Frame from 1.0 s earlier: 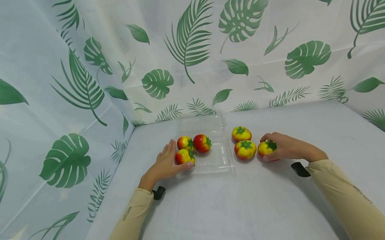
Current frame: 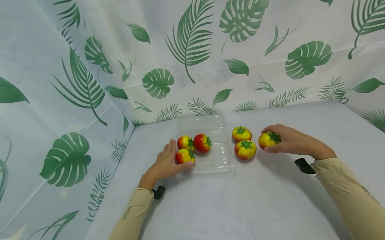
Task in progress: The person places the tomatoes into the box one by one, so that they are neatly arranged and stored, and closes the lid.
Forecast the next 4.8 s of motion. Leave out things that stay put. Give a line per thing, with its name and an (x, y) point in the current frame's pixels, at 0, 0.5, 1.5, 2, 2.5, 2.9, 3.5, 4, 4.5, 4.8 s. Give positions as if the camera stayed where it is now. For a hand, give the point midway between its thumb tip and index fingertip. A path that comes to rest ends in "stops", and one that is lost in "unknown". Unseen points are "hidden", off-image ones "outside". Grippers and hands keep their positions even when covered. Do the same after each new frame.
red and yellow tomato: (269, 141) (264, 138) (238, 143) (216, 140) (207, 146) (205, 152) (203, 156) stops
right hand: (268, 142) (263, 139) (240, 142) (218, 140) (210, 145) (208, 150) (206, 154) stops

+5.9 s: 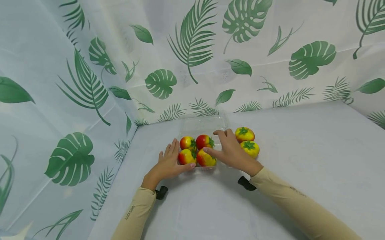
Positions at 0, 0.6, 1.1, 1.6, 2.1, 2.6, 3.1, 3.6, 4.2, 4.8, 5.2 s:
red and yellow tomato: (245, 135) (245, 135) (245, 135) (245, 135) (244, 134) (245, 134) (246, 133) (250, 130) (252, 127) (249, 124) (243, 124)
right hand: (216, 142) (232, 125) (246, 120) (251, 125) (246, 130) (247, 132) (250, 131) (254, 126) (255, 121) (253, 117) (246, 118)

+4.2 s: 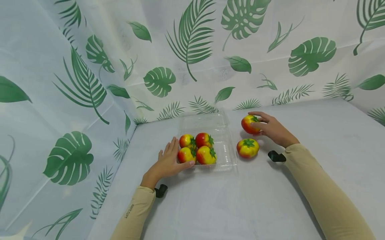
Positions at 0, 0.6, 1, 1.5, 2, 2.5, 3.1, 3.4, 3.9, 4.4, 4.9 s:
red and yellow tomato: (251, 125) (249, 122) (242, 122) (232, 124) (223, 130) (219, 136) (218, 139) stops
right hand: (254, 119) (252, 115) (245, 116) (235, 120) (228, 126) (223, 135) (223, 139) (223, 139) (224, 139) (225, 139) (224, 136)

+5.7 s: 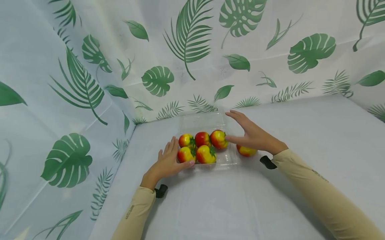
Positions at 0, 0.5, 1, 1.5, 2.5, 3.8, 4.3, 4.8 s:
red and yellow tomato: (247, 149) (247, 149) (247, 149) (247, 149) (246, 147) (242, 136) (235, 138) (224, 143)
right hand: (232, 126) (244, 135) (247, 143) (247, 146) (249, 148) (244, 135) (239, 138) (231, 144)

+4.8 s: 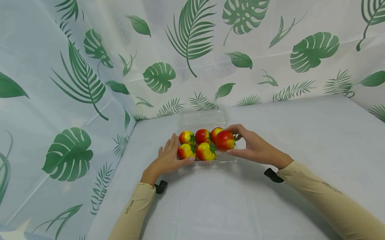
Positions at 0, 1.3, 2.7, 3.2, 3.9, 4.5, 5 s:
red and yellow tomato: (225, 141) (224, 151) stops
clear plastic box with hinged lid: (205, 137) (205, 137) (205, 137) (205, 137) (205, 135) stops
right hand: (232, 142) (228, 151) (242, 125) (238, 119) (237, 123) (239, 121) (239, 124)

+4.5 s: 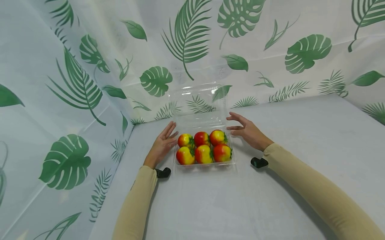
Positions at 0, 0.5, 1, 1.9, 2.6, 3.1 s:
clear plastic box with hinged lid: (202, 132) (202, 135) (204, 144) (204, 147) stops
left hand: (181, 129) (181, 132) (179, 135) (178, 148) (181, 159) (180, 159)
right hand: (236, 122) (236, 125) (237, 129) (236, 132) (237, 134) (239, 147)

